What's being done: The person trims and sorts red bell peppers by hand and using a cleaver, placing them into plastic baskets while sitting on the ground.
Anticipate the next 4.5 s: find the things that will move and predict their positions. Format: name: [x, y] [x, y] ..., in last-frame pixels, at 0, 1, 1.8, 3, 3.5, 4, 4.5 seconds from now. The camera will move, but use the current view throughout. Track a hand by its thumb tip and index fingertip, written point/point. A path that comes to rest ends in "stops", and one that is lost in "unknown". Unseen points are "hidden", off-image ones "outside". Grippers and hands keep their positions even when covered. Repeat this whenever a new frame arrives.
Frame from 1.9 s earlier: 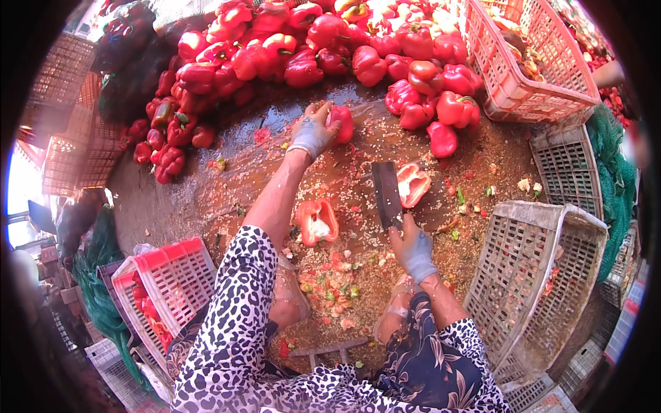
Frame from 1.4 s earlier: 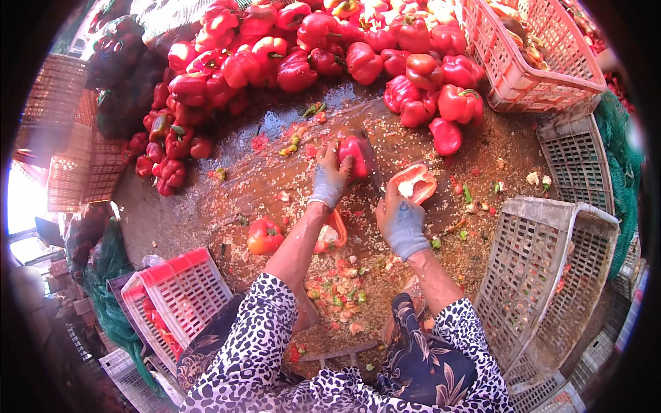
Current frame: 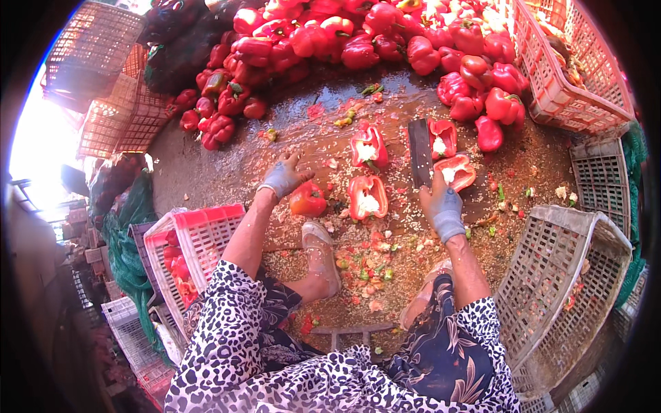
cleaver with wooden handle: [419, 153] [332, 190] [326, 198] [458, 193] [446, 183] [444, 184] [474, 207]
orange-red pepper with green stem: [307, 199] [329, 205] [332, 204] [322, 171] stops
crimson pepper half: [453, 89] [453, 89] [453, 89] [435, 109] [414, 154] [407, 174] [407, 174]
red pepper half with pale interior: [466, 107] [466, 107] [466, 107] [454, 126] [452, 132] stops
left hand: [312, 174]/[299, 151] [316, 195]/[318, 198] [308, 201]/[317, 200] [431, 105]/[430, 96] [395, 151]/[400, 152] [406, 151]/[397, 122] [457, 119]/[458, 103]
right hand: [422, 187]/[433, 181] [353, 224]/[358, 215] [346, 220]/[348, 213] [450, 225]/[454, 225] [445, 204]/[455, 192] [439, 222]/[447, 217] [462, 233]/[463, 231]

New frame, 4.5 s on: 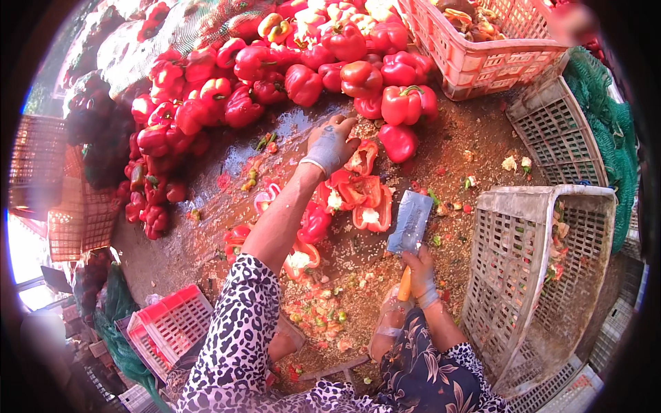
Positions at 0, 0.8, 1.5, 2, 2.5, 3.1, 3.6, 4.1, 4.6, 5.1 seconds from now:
cleaver with wooden handle: [410, 222] [409, 221] [328, 220] [316, 230] [323, 210] [352, 230] [381, 217] [395, 219] [371, 225] [421, 220]
red pepper with brownish patch: [360, 78] [360, 76] [318, 189] [320, 206] [304, 231] [365, 217] [365, 217] [365, 217] [349, 224] [336, 241]
left hand: [357, 140]/[354, 121] [363, 89]/[355, 67] [301, 190]/[296, 186] [318, 214]/[303, 199] [276, 245]/[278, 222] [358, 136]/[343, 104] [404, 120]/[398, 91] [358, 128]/[349, 119] [355, 224]/[348, 208] [332, 242]/[316, 209]
right hand: [404, 254]/[405, 251] [402, 255]/[404, 250] [363, 250]/[366, 231] [348, 250]/[351, 233] [343, 250]/[351, 232] [362, 267]/[364, 242] [384, 255]/[381, 238] [395, 254]/[392, 243] [373, 264]/[376, 248] [416, 244]/[414, 239]

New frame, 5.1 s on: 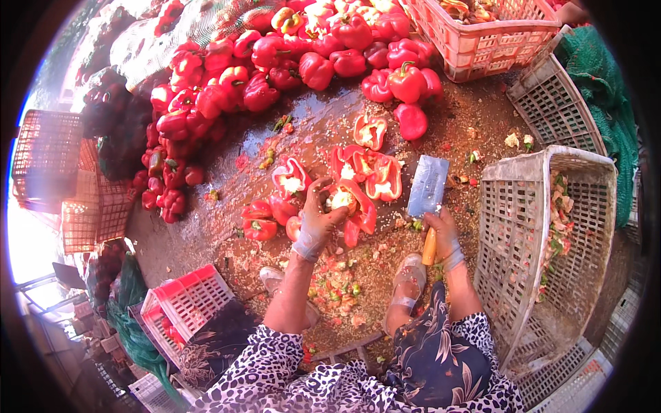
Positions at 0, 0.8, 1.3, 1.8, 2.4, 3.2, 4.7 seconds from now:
cleaver with wooden handle: [428, 187] [414, 187] stops
orange-red pepper half: [295, 227] [295, 227] [295, 227] [295, 227] [295, 227] [295, 227] [284, 250]
red pepper half: [348, 163] [348, 163] [348, 163] [348, 163] [348, 163] [344, 161] [83, 334]
red pepper with brownish patch: [349, 201] [359, 224] [362, 225] [371, 222] hidden hidden hidden
pale pepper core: [342, 199] [355, 224] [354, 225] [360, 220] [539, 245] hidden hidden
left hand: [345, 210]/[330, 179] [367, 242]/[356, 210] [369, 238]/[355, 213] [369, 221]/[364, 213] [479, 226]/[467, 139] [360, 180]/[347, 165] [292, 254]/[295, 244]
right hand: [425, 214]/[422, 211] [362, 226]/[366, 207] [362, 224]/[372, 211] [375, 223]/[387, 212] [414, 209]/[409, 203] [411, 213]/[412, 198] unknown

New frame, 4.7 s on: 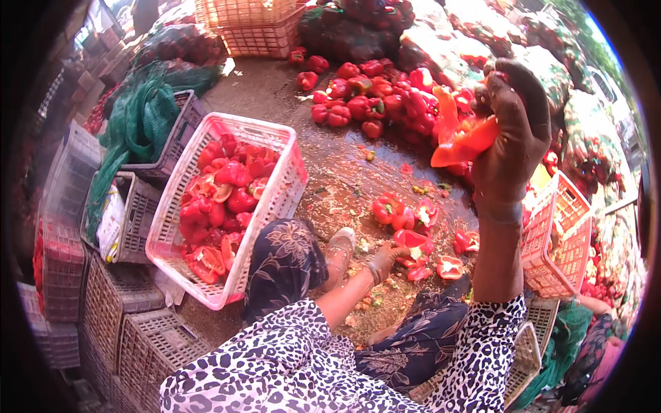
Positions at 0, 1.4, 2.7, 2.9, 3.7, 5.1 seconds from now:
orange-red pepper half: [413, 244] [393, 237] [380, 212] [259, 137] hidden hidden
red pepper half: hidden hidden [411, 264] [411, 264] [398, 243] [417, 293]
pale pepper core: hidden hidden [469, 248] [535, 319] hidden hidden
left hand: [414, 250]/[410, 246] [385, 251]/[387, 233] [355, 208]/[357, 195] [248, 150]/[242, 135] [245, 234]/[242, 223] [398, 255]/[403, 237]
right hand: [501, 87]/[504, 70] [399, 255]/[423, 232] [457, 245]/[460, 239] [535, 313]/[538, 311] [414, 235]/[407, 235] [406, 254]/[434, 242]

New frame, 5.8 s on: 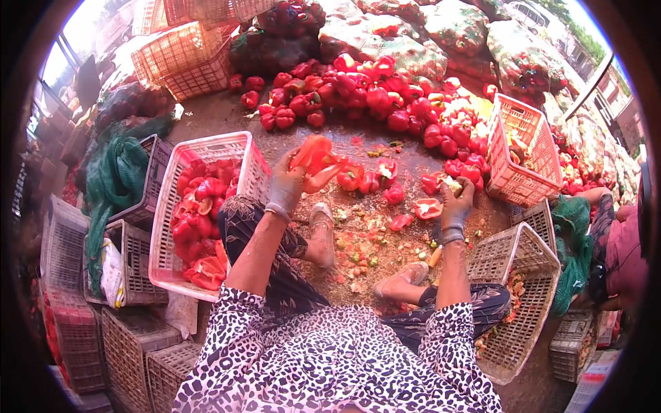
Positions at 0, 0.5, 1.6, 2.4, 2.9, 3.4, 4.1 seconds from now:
orange-red pepper half: [428, 209] [428, 209] [430, 213] [238, 161] [196, 176] [216, 197] [216, 197]
red pepper half: [317, 162] [313, 128] [209, 192] hidden hidden hidden hidden
pale pepper core: [452, 185] [483, 206] hidden hidden hidden hidden hidden
left hand: [305, 167]/[308, 151] [285, 139]/[292, 109] [216, 203]/[209, 193] [228, 166]/[247, 160] [195, 186]/[198, 173] [225, 245]/[222, 234] [223, 254]/[220, 243]
right hand: [444, 186]/[457, 183] [478, 203]/[493, 200] [417, 219]/[426, 213] [255, 180]/[246, 168] [376, 144]/[389, 134] [474, 237]/[484, 222] [434, 191]/[444, 188]

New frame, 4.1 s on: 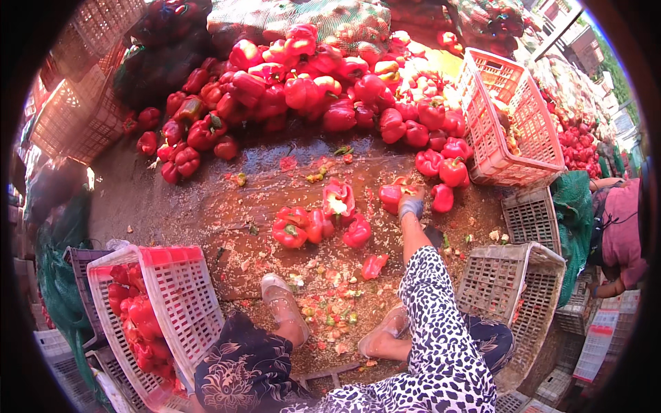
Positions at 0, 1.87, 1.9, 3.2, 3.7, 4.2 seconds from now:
red bell pepper with white core: [338, 198] [348, 202] [349, 204] [288, 333] [316, 304] [295, 324]
red pepper half with pale interior: [399, 196] [180, 352] [180, 354] hidden hidden hidden
left hand: [195, 347]/[186, 336] [203, 354]/[190, 346] [203, 356]/[190, 347] [276, 339]/[253, 313] [304, 318]/[293, 294] [282, 304]/[294, 295]
right hand: [411, 196]/[423, 188] [357, 214]/[359, 199] [358, 216]/[360, 202] [326, 342]/[319, 304] [363, 278]/[344, 280] [325, 343]/[329, 319]

